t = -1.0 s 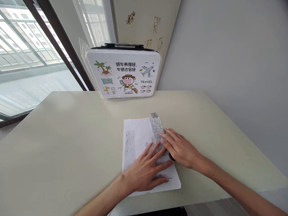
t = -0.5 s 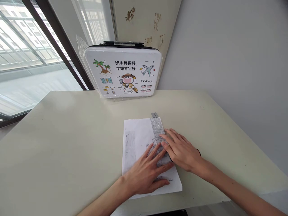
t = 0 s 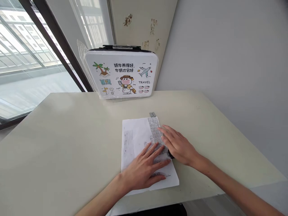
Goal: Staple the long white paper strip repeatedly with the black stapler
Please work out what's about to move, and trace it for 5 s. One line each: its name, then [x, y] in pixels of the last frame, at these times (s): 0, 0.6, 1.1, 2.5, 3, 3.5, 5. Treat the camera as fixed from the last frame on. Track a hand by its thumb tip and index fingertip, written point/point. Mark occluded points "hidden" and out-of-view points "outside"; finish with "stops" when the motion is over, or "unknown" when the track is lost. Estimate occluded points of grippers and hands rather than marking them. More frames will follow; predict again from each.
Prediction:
long white printed paper: [144, 150] [138, 154] [144, 159] [209, 141] stops
black stapler: [172, 154] [180, 152] [190, 147] [160, 127] [151, 127] [151, 127] [155, 124]
left hand: [165, 179]/[173, 161] [144, 174]/[152, 157] [125, 182]/[132, 156] [144, 137]/[140, 145] [127, 122]/[125, 133] [120, 119]/[123, 123] [139, 131]/[138, 121]
right hand: [164, 138]/[158, 130] [181, 154]/[175, 148] [194, 149]/[188, 145] [163, 128]/[161, 125] [163, 122]/[155, 123] [162, 124]/[155, 123] [158, 129]/[157, 124]

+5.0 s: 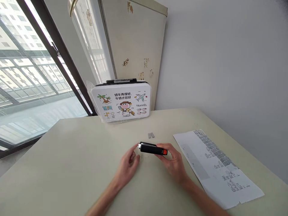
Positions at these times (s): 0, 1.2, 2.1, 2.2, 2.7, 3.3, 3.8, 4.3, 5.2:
black stapler: [153, 149] [188, 133] [164, 143] [147, 145] [121, 138] stops
strip of staples: hidden hidden hidden hidden [152, 135] [189, 138] [222, 141] [219, 143] [219, 143]
left hand: [139, 156]/[139, 144] [138, 145]/[139, 139] [127, 150]/[128, 147] [126, 150]/[125, 142] [116, 146]/[107, 138] [115, 145]/[108, 140] [113, 143]/[106, 140] [122, 155]/[114, 163] [123, 158]/[117, 165]
right hand: [157, 154]/[157, 147] [189, 136]/[192, 134] [166, 145]/[167, 140] [150, 146]/[150, 141] [133, 140]/[131, 134] [154, 144]/[155, 146] [217, 138]/[219, 140] [176, 188]/[174, 192] [137, 140]/[138, 131]

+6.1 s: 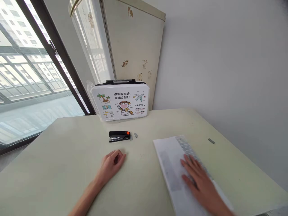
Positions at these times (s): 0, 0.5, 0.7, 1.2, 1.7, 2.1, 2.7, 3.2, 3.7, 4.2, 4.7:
long white printed paper: [187, 175] [119, 189] [121, 189] [123, 176] stops
black stapler: [120, 136] [120, 136] [120, 136] [120, 135] [150, 147] [171, 161] [170, 161] [169, 162] [170, 162] stops
strip of staples: [136, 135] [136, 135] [136, 135] [136, 135] [136, 135] [136, 135] [136, 135] [136, 135] [136, 135] [136, 127] [162, 148]
left hand: [126, 155]/[121, 161] [133, 192]/[137, 169] [126, 185]/[128, 166] [121, 138]/[121, 132] [148, 149]/[148, 144] [171, 164]/[171, 158] [148, 166]/[149, 148] [152, 168]/[153, 154] [157, 164]/[155, 162] [134, 128]/[134, 127] [150, 153]/[151, 151]
right hand: [184, 176]/[181, 160] [167, 175]/[163, 162] [166, 173]/[161, 161] [166, 171]/[161, 160] [176, 162]/[171, 153] [186, 156]/[179, 153] [180, 149]/[173, 152] [181, 151]/[173, 152] [171, 162]/[170, 159] stops

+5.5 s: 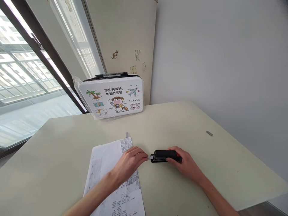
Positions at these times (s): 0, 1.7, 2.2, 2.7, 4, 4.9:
long white printed paper: [114, 177] [116, 173] [119, 181] [123, 188] [138, 178] [138, 177]
black stapler: [166, 156] [166, 157] [166, 159] [167, 162] [168, 171] [179, 165]
left hand: [148, 157]/[149, 158] [140, 172]/[141, 161] unknown
right hand: [167, 157]/[167, 153] [167, 157]/[165, 154] [167, 159]/[165, 155] [167, 163]/[166, 159] [160, 157]/[155, 154] [158, 160]/[151, 151]

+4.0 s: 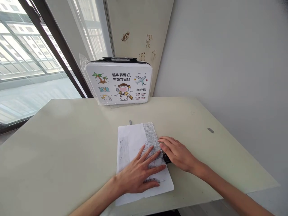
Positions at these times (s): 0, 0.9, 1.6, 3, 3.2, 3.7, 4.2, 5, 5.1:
long white printed paper: [141, 160] [141, 160] [130, 169] [116, 156] [116, 156] [148, 161] [196, 147] stops
black stapler: [169, 157] [178, 153] [173, 157] [166, 146] [166, 146] [179, 142] [187, 138] [150, 134] [150, 134]
left hand: [158, 186]/[168, 167] [158, 185]/[168, 167] [126, 200]/[137, 179] [136, 149]/[129, 156] [120, 157]/[121, 152] [140, 191]/[149, 166] [194, 160]/[195, 147] [130, 130]/[126, 139] [130, 130]/[126, 139]
right hand: [162, 144]/[157, 142] [159, 147]/[153, 139] [175, 159]/[172, 154] [176, 140]/[169, 140] [171, 145]/[167, 142] [180, 145]/[180, 143] [189, 141]/[188, 137] [150, 135]/[151, 133] [150, 136]/[150, 133]

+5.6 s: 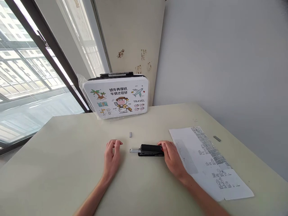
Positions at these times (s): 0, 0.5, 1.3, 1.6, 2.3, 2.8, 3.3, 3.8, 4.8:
black stapler: [152, 151] [153, 151] [153, 152] [153, 152] [150, 151] [150, 151] [150, 151] [150, 151] [118, 137]
strip of staples: hidden hidden hidden hidden [143, 174] [202, 135] [217, 140] stops
left hand: [119, 142]/[122, 147] [121, 141]/[129, 143] [127, 147]/[131, 144] [142, 163]/[144, 153] [136, 155]/[152, 158] [137, 156]/[145, 160] [138, 155]/[144, 159] [137, 155]/[137, 156] [117, 138]/[116, 134]
right hand: [164, 145]/[158, 147] [160, 156]/[154, 152] [157, 157]/[156, 152] [154, 156]/[156, 151] [145, 179]/[141, 170] [198, 137]/[201, 135] [215, 140]/[220, 137] [210, 169]/[206, 156] [208, 169]/[204, 157]

